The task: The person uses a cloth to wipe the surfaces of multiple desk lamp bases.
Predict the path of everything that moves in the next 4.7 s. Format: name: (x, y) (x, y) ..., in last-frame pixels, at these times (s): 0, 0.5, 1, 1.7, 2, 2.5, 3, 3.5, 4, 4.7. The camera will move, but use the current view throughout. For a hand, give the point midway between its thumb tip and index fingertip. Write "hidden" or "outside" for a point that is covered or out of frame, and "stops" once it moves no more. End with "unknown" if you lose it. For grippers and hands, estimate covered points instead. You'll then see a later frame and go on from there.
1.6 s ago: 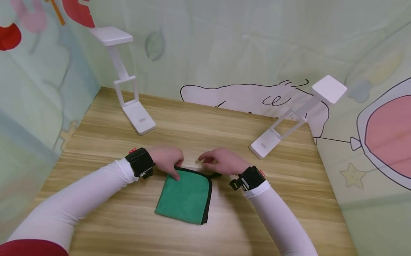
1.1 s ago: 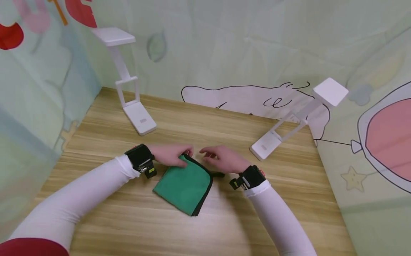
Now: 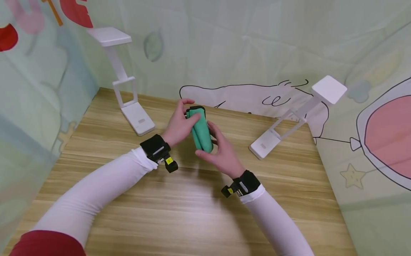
green cloth with black trim: (201, 130) (202, 129) (202, 135) (207, 131) (205, 132) (210, 130) (216, 128) (222, 125) (227, 123) (216, 124)
white folding desk lamp: (123, 81) (123, 81) (123, 81) (123, 81) (124, 81) (132, 81) (151, 86) (173, 93) (190, 97) (191, 98)
left hand: (202, 108) (199, 103) (174, 107) (122, 101) (123, 97) (133, 96) (151, 99) (172, 104) (187, 107) (188, 107)
right hand: (207, 136) (212, 131) (217, 126) (222, 122) (221, 124) (223, 125) (230, 124) (235, 120) (239, 119) (225, 118)

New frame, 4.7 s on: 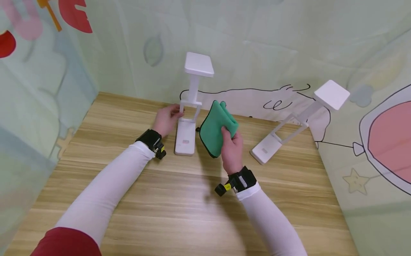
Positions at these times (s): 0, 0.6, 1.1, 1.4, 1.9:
green cloth with black trim: (217, 129) (189, 143) (188, 135) (190, 134) (189, 147)
right hand: (227, 123) (185, 153) (182, 143) (188, 141) (186, 155)

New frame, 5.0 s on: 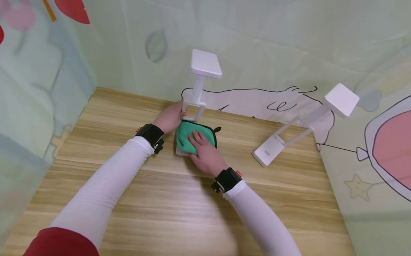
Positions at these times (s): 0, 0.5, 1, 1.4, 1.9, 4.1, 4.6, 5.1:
green cloth with black trim: (196, 138) (194, 150) (185, 146) (189, 134) (192, 139) (185, 138) (192, 142) (190, 152)
right hand: (194, 144) (192, 157) (181, 154) (184, 139) (189, 146) (179, 144) (188, 147) (186, 158)

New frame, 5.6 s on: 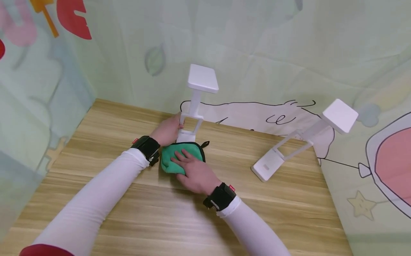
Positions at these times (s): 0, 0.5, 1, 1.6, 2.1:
green cloth with black trim: (182, 158) (186, 146) (190, 155) (185, 155) hidden
right hand: (179, 165) (182, 152) (187, 162) (182, 162) unknown

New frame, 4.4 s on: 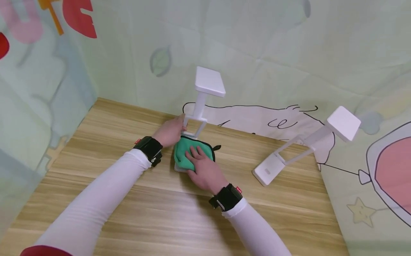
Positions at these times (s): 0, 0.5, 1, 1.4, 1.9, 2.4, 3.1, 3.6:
green cloth with black trim: (193, 153) (191, 170) (184, 157) (189, 147) (196, 159) (194, 176) (203, 167) hidden
right hand: (191, 160) (187, 176) (180, 164) (185, 152) (193, 167) (194, 183) (212, 170) unknown

